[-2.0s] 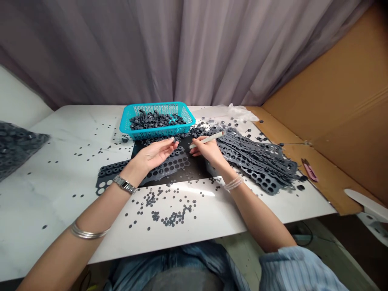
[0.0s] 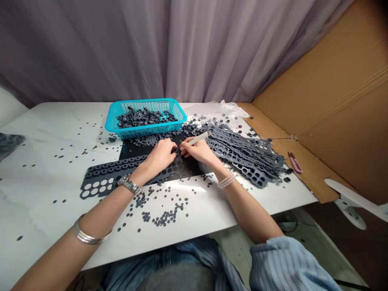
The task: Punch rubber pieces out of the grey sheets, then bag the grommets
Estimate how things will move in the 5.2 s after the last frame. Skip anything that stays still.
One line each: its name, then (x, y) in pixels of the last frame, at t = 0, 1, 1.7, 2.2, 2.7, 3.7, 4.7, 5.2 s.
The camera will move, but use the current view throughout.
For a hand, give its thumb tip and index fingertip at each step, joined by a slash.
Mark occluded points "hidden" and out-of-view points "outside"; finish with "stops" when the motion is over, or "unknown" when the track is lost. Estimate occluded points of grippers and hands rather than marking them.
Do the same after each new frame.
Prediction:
grey pen-shaped punch tool: (196, 140) (190, 139) (199, 137) (192, 143) (195, 142) (188, 144) (197, 139) (192, 142)
grey perforated rubber sheet: (126, 171) (124, 172) (138, 171) (138, 171) (134, 172) (129, 171) (139, 172) (139, 172)
handful of dark rubber grommets: hidden hidden (161, 138) (153, 145) hidden hidden (158, 145) hidden
left hand: (176, 152)/(180, 150) (175, 149)/(178, 154) (159, 138)/(159, 139) (153, 145)/(161, 134) (170, 150)/(172, 149) (174, 153)/(174, 156) (156, 141)/(160, 141) (166, 144)/(165, 153)
right hand: (183, 144)/(181, 149) (181, 145)/(181, 151) (184, 143)/(181, 146) (179, 151)/(178, 154) (180, 146)/(179, 151) (178, 148)/(177, 155) (181, 140)/(179, 145) (176, 147)/(176, 152)

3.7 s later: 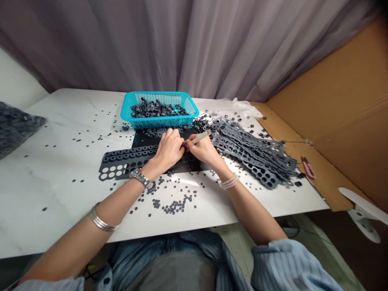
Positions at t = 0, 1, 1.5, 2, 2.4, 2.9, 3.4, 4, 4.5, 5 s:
grey pen-shaped punch tool: (199, 138) (209, 134) (203, 137) (201, 139) (197, 139) (205, 138) (206, 136) (200, 137) (193, 136) (206, 134)
grey perforated rubber sheet: (141, 160) (151, 161) (151, 161) (146, 160) (144, 160) (153, 160) (153, 160) (148, 160) (145, 159) (155, 159)
handful of dark rubber grommets: hidden (170, 137) hidden hidden hidden (160, 138) (163, 138) hidden hidden (159, 137)
left hand: (184, 146)/(184, 149) (169, 132)/(173, 133) (178, 136)/(176, 146) (181, 148)/(182, 146) (180, 147)/(181, 149) (168, 128)/(166, 129) (168, 130)/(172, 131) (180, 145)/(181, 140) (178, 143)/(181, 144) (165, 127)/(164, 127)
right hand: (189, 142)/(188, 149) (193, 134)/(190, 139) (187, 141)/(187, 146) (187, 142)/(185, 148) (187, 143)/(185, 149) (189, 139)/(187, 144) (189, 136)/(189, 139) (186, 138)/(185, 144) (185, 139)/(183, 145) (191, 132)/(189, 137)

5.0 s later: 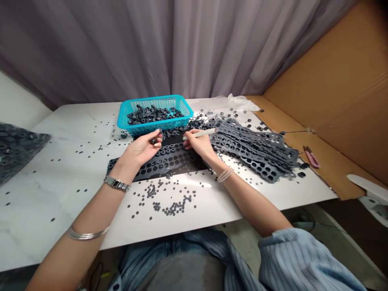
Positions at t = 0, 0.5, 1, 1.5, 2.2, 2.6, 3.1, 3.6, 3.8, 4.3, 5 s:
grey pen-shaped punch tool: (201, 133) (199, 136) (209, 130) (217, 128) (195, 139) (193, 141) (192, 144) (192, 143) (193, 142) (194, 146) (205, 129)
left hand: (160, 131)/(159, 131) (167, 133)/(167, 134) unknown
right hand: (186, 133)/(185, 138) (187, 126)/(181, 126) (208, 118)/(210, 115) (199, 120)/(195, 124) (179, 140)/(179, 147) (178, 141)/(179, 149) (178, 144)/(180, 153) (179, 143)/(180, 152) (179, 143)/(180, 151) (180, 135)/(174, 135) (197, 119)/(190, 124)

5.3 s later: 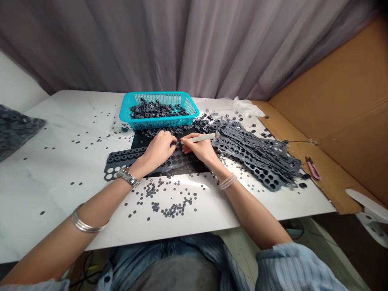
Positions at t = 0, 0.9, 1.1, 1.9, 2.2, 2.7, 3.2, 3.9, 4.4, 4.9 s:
grey pen-shaped punch tool: (201, 138) (194, 138) (192, 137) (206, 137) (202, 138) (197, 140) (193, 140) (204, 135) (199, 136) (192, 133)
grey perforated rubber sheet: (152, 161) (148, 161) (148, 160) (158, 160) stops
left hand: (175, 145)/(177, 142) (175, 141)/(176, 145) (176, 142)/(177, 146) (162, 134)/(168, 130) (172, 138)/(175, 139) (177, 147)/(176, 146) (176, 146)/(174, 149) (163, 133)/(165, 130) (176, 137)/(178, 140) (178, 144)/(179, 143)
right hand: (181, 137)/(183, 142) (181, 139)/(181, 145) (180, 139)/(180, 145) (190, 133)/(191, 140) (185, 137)/(184, 145) (181, 141)/(183, 150) (181, 142)/(182, 150) (188, 135)/(187, 141) (183, 137)/(183, 144) (182, 137)/(181, 144)

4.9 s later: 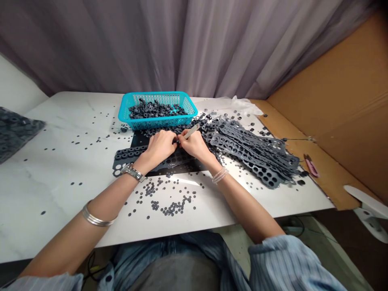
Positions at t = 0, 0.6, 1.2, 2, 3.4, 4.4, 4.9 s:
grey pen-shaped punch tool: (191, 132) (192, 132) (204, 131) (202, 132) (193, 135) (202, 132) (196, 134)
grey perforated rubber sheet: (156, 158) (161, 158) (166, 155) (166, 155) (161, 156) (166, 155) (166, 155)
left hand: (177, 143)/(178, 142) (176, 137)/(176, 139) (159, 132)/(162, 124) (163, 127)/(168, 124) (175, 145)/(173, 146) (162, 128)/(164, 129) (166, 128)/(169, 135)
right hand: (180, 137)/(180, 143) (181, 136)/(181, 141) (189, 130)/(189, 135) (184, 131)/(184, 137) (180, 139)/(181, 146) (186, 132)/(184, 138) (181, 134)/(181, 141)

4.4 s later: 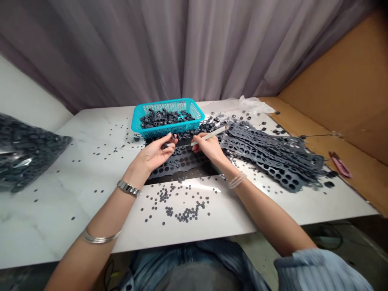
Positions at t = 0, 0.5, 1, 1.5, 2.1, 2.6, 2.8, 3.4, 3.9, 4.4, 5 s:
grey pen-shaped punch tool: (210, 136) (204, 138) (201, 139) (198, 138) (208, 135) (212, 134) (209, 135) (200, 139) (197, 140) (206, 137) (207, 137)
left hand: (171, 135)/(173, 135) (175, 135)/(178, 141) (183, 148)/(185, 144) (185, 145)/(184, 148) (172, 135)/(173, 135) (166, 101)/(164, 97) (163, 104)/(164, 100) (181, 152)/(182, 149) (182, 149)/(182, 152) (170, 139)/(171, 138) (169, 144)/(177, 141)
right hand: (194, 137)/(193, 142) (190, 139)/(190, 146) (188, 140)/(189, 148) (188, 141)/(188, 147) (195, 136)/(193, 141) (197, 133)/(196, 140) (193, 134)/(192, 141) (186, 143)/(187, 150) (186, 144)/(187, 151) (192, 139)/(192, 145) (191, 135)/(191, 142)

